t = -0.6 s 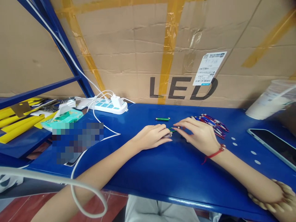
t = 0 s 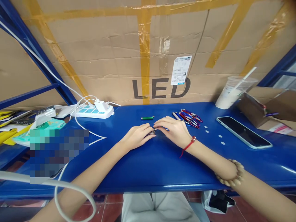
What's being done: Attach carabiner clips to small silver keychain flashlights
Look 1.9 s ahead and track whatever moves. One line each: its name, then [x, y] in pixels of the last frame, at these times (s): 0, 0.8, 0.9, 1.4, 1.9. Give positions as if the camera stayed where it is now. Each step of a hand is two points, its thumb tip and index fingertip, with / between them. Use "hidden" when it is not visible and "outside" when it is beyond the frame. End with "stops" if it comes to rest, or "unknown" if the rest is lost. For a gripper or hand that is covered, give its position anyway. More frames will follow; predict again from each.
small silver-gray object: [152, 133] [149, 131] [149, 130] [149, 126] [150, 127]
left hand: [155, 135]/[152, 133] [154, 133]/[150, 131] [153, 131]/[149, 130] [150, 127]/[151, 129] [155, 131]/[151, 132]
right hand: [158, 126]/[154, 127] [158, 127]/[156, 130] [159, 127]/[157, 130] [161, 129]/[159, 131] [160, 127]/[160, 129]

